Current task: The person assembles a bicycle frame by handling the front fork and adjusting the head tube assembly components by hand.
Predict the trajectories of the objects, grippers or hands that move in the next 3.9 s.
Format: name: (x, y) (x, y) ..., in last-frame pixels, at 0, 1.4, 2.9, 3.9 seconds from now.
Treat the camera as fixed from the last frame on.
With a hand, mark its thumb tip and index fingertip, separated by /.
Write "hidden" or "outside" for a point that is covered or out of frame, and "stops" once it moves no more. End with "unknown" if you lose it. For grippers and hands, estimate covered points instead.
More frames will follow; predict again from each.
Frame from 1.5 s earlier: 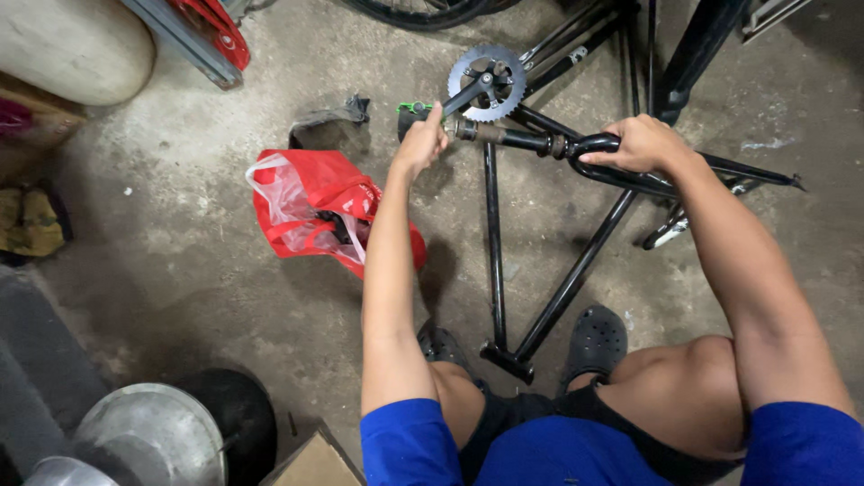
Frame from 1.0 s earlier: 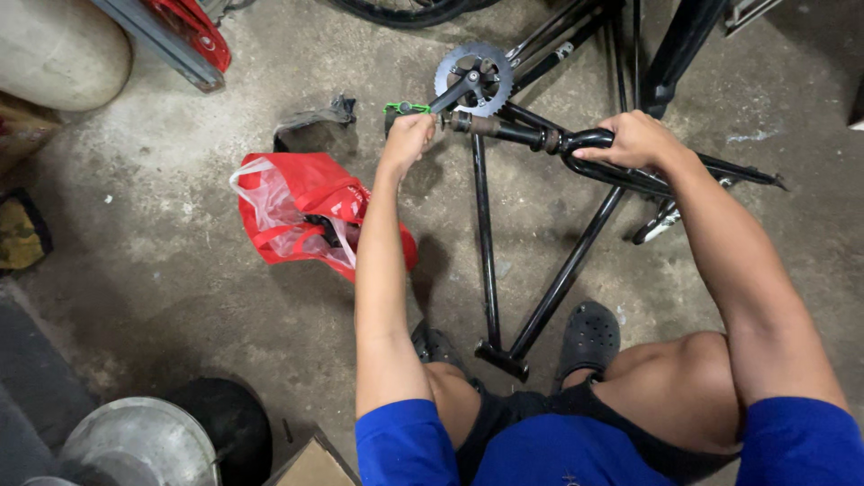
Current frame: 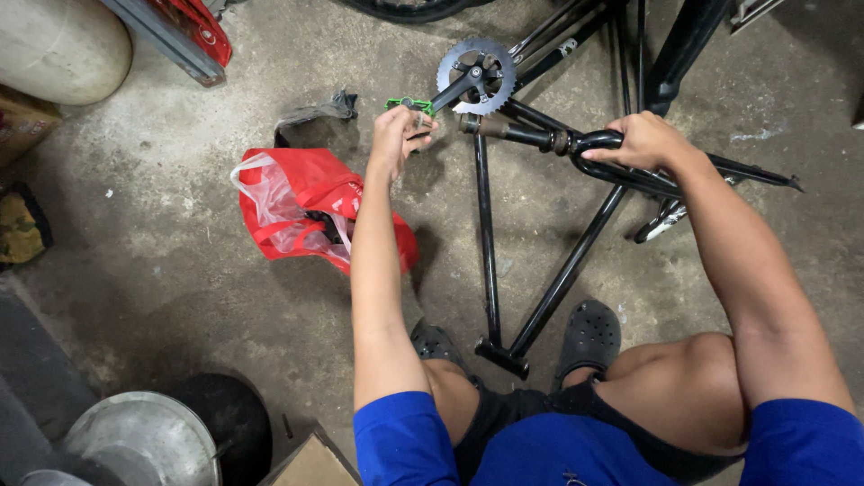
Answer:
black bicycle fork: (594, 149) (601, 161) (609, 172) (607, 167)
thin metal washer ring: (470, 123) (471, 148) (452, 178) (455, 189)
threaded metal ring: (491, 127) (495, 150) (491, 168) (489, 161)
black upper headset cup: (547, 142) (553, 157) (563, 170) (561, 165)
black lower headset cup: (560, 143) (566, 159) (579, 170) (574, 165)
left hand: (412, 112)/(419, 118) (482, 147)/(484, 141) (457, 191)/(453, 176) (457, 131)/(454, 128)
right hand: (586, 161)/(613, 153) (590, 175)/(618, 164) (599, 183)/(622, 170) (599, 180)/(624, 167)

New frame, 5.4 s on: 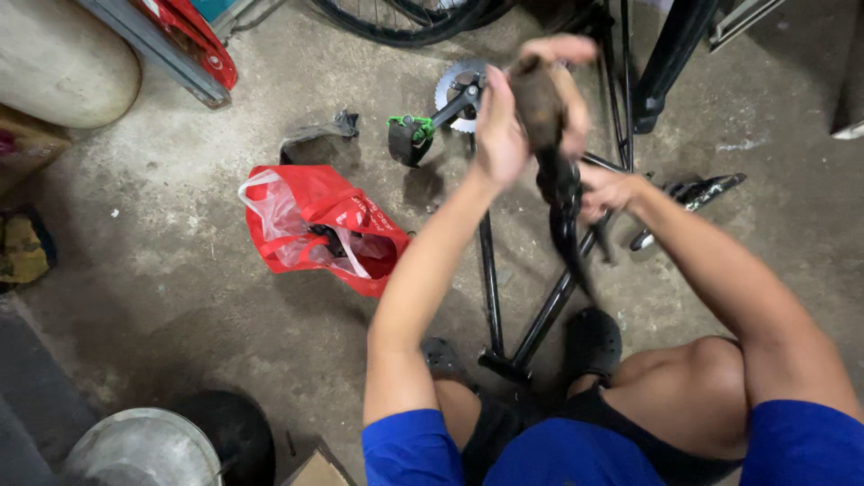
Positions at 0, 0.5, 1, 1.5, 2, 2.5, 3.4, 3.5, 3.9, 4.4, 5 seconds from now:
black bicycle fork: (562, 182) (546, 190) (557, 195) (553, 186) (551, 189) (549, 204) (549, 206) (550, 207) (544, 210) stops
threaded metal ring: (532, 84) (575, 117) (605, 120) (604, 118) (605, 128) (605, 157) (621, 133) (621, 132) hidden hidden hidden
black lower headset cup: (560, 186) (543, 199) (545, 196) (547, 194) (549, 191) (549, 204) hidden hidden hidden hidden hidden
left hand: (486, 72)/(578, 58) (552, 113)/(595, 109) (591, 136)/(612, 97) (602, 143)/(609, 87) (580, 153)/(604, 102) (592, 166)/(602, 130) (589, 157)/(614, 105) (586, 157)/(614, 106) (595, 149)/(611, 92) (595, 145)/(613, 97) (597, 146)/(611, 100)
right hand: (588, 203)/(567, 201) (592, 163)/(597, 120) (608, 140)/(628, 85) (594, 139)/(625, 88) (593, 149)/(629, 99) (593, 178)/(619, 133) (605, 159)/(652, 111) (605, 157)/(651, 110) (604, 144)/(627, 101) (608, 143)/(630, 102) (611, 140)/(635, 99)

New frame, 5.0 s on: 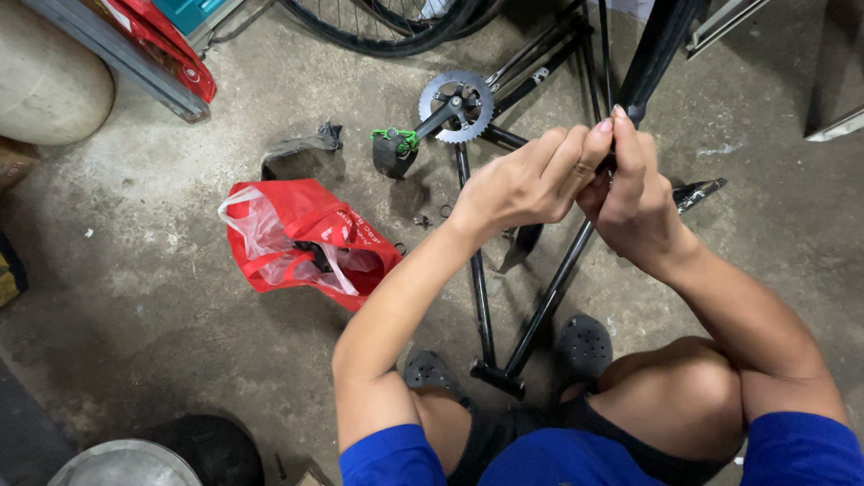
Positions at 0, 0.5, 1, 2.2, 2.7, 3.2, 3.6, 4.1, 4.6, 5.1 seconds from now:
black bicycle fork: (531, 231) (536, 231) (549, 225) (552, 223) (548, 228) (554, 245) (554, 236) (558, 227) (559, 198) (529, 185)
threaded metal ring: hidden hidden hidden (622, 167) (617, 188) (627, 210) (627, 180) (495, 130) (431, 216) (432, 239)
black upper headset cup: hidden hidden hidden hidden hidden hidden hidden (569, 221) (566, 191) hidden
black lower headset cup: hidden hidden (550, 224) (553, 222) (549, 229) (556, 244) (555, 237) (553, 230) (554, 202) hidden
left hand: (584, 161)/(597, 118) (580, 166)/(591, 121) (577, 194)/(602, 156) (608, 189)/(609, 164) (604, 211)/(607, 182) (620, 234)/(612, 204) (629, 203)/(615, 176) (505, 134)/(491, 128) (443, 218)/(434, 204) (493, 120)/(504, 117)
right hand: (597, 155)/(621, 116) (594, 164)/(616, 120) (582, 200)/(608, 168) (625, 193)/(624, 138) (619, 218)/(627, 171) (635, 239)/(636, 199) (594, 233)/(631, 166) (609, 210)/(598, 182) (622, 164)/(597, 142) (520, 189)/(520, 168)

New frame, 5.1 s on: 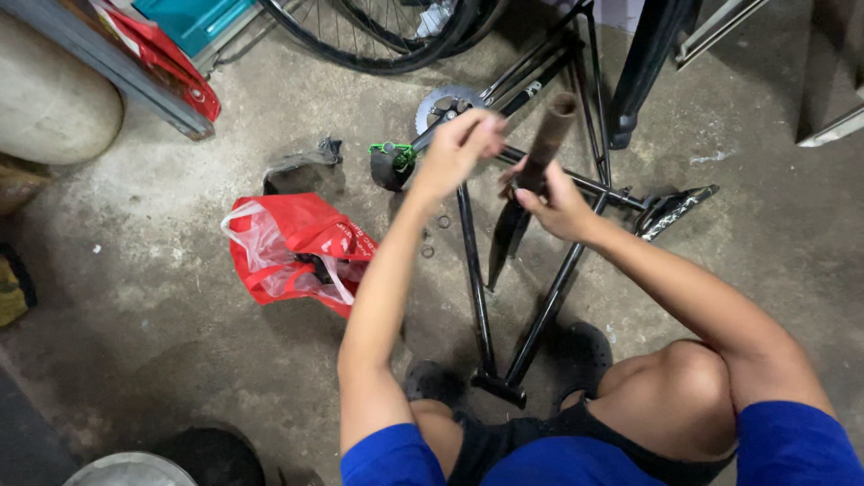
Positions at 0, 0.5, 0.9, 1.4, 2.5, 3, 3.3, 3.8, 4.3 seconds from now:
black bicycle fork: (525, 189) (541, 206) (567, 217) (566, 184) (553, 177) (552, 182) (548, 183) stops
black upper headset cup: hidden hidden hidden hidden (580, 144) (616, 116) (644, 85) (662, 152) (603, 278)
left hand: (490, 126)/(500, 124) (596, 166)/(586, 160) (450, 80)/(471, 63) (573, 210)/(568, 154) (543, 203)/(557, 155) (541, 207)/(557, 163) (540, 205)/(555, 161) (543, 194)/(548, 169) (547, 196)/(552, 170)
right hand: (517, 193)/(517, 173) (514, 213)/(518, 205) (550, 194)/(547, 194) (573, 152)/(571, 138) (571, 175)/(568, 121) (601, 153)/(613, 73) (625, 126)/(658, 31) (640, 179)/(649, 133) (583, 287)/(595, 259)

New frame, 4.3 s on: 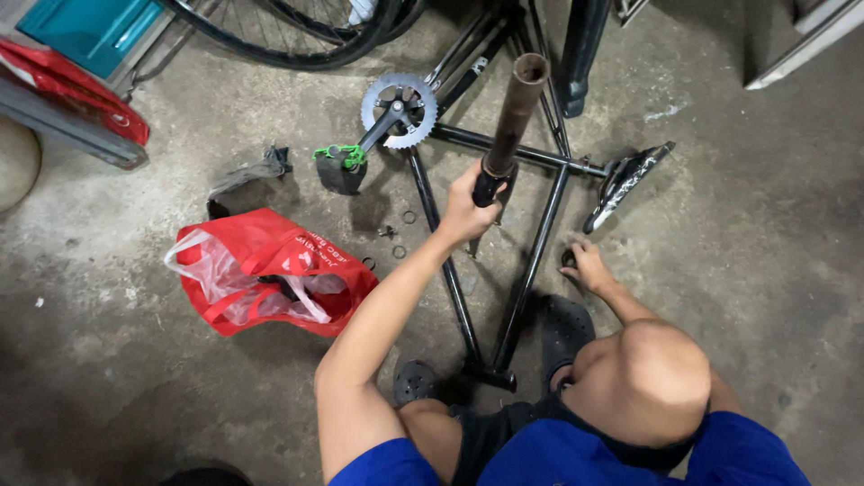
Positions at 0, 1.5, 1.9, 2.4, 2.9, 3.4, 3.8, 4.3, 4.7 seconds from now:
black bicycle fork: (493, 175) (504, 170) (527, 167) (492, 189) (479, 196) (477, 196) (476, 197) (473, 198) (465, 195)
black lower headset cup: (495, 167) (516, 152) (561, 131) (535, 159) (534, 161) (559, 146) (608, 121) (655, 100) (649, 105)
left hand: (500, 192)/(501, 164) (502, 190)/(512, 138) (529, 184)/(536, 136) (494, 208)/(491, 182) (483, 211)/(480, 187) (479, 210)/(475, 186) (475, 211)/(474, 189) (471, 215)/(472, 191) (462, 206)/(473, 180)
right hand: (554, 268)/(561, 239) (517, 179)/(511, 136) (562, 153)/(562, 110) (547, 175)/(540, 138) (544, 170)/(534, 143) (563, 149)/(562, 130) (610, 123)/(611, 112) (686, 88)/(653, 92) (685, 88)/(636, 96)

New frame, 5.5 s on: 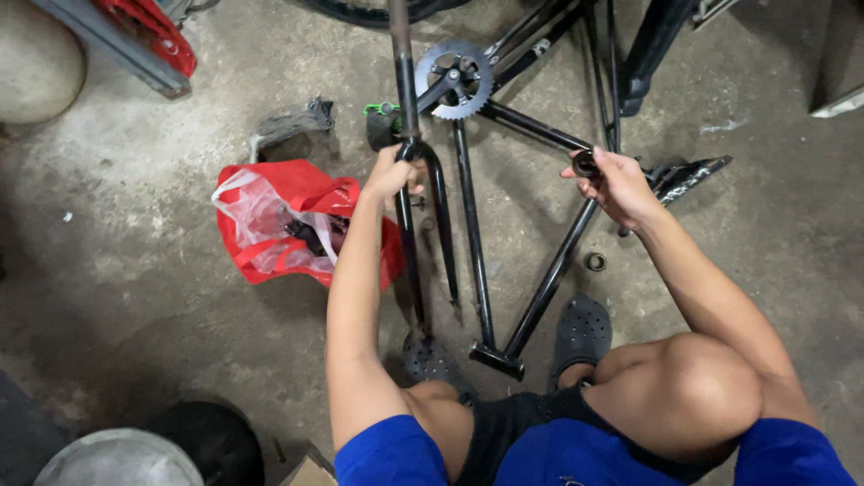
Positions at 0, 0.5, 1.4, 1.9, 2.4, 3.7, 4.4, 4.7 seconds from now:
black bicycle fork: (416, 162) (372, 191) (369, 218) (357, 219) stops
black lower headset cup: (587, 165) (565, 177) (540, 187) (480, 188) (460, 172) (428, 185) (449, 188) (448, 189)
left hand: (414, 176)/(425, 156) (367, 206)/(378, 183) (372, 218)/(365, 213) (485, 212)/(476, 165) (469, 190)/(453, 152) (440, 188)/(422, 178) (461, 191)/(438, 185) (460, 193)/(439, 186)
right hand: (600, 148)/(574, 156) (572, 162)/(551, 170) (550, 171)/(525, 188) (490, 167)/(474, 184) (492, 177)/(471, 199) (474, 287)/(481, 280) (473, 285)/(479, 277) (477, 287)/(486, 283)

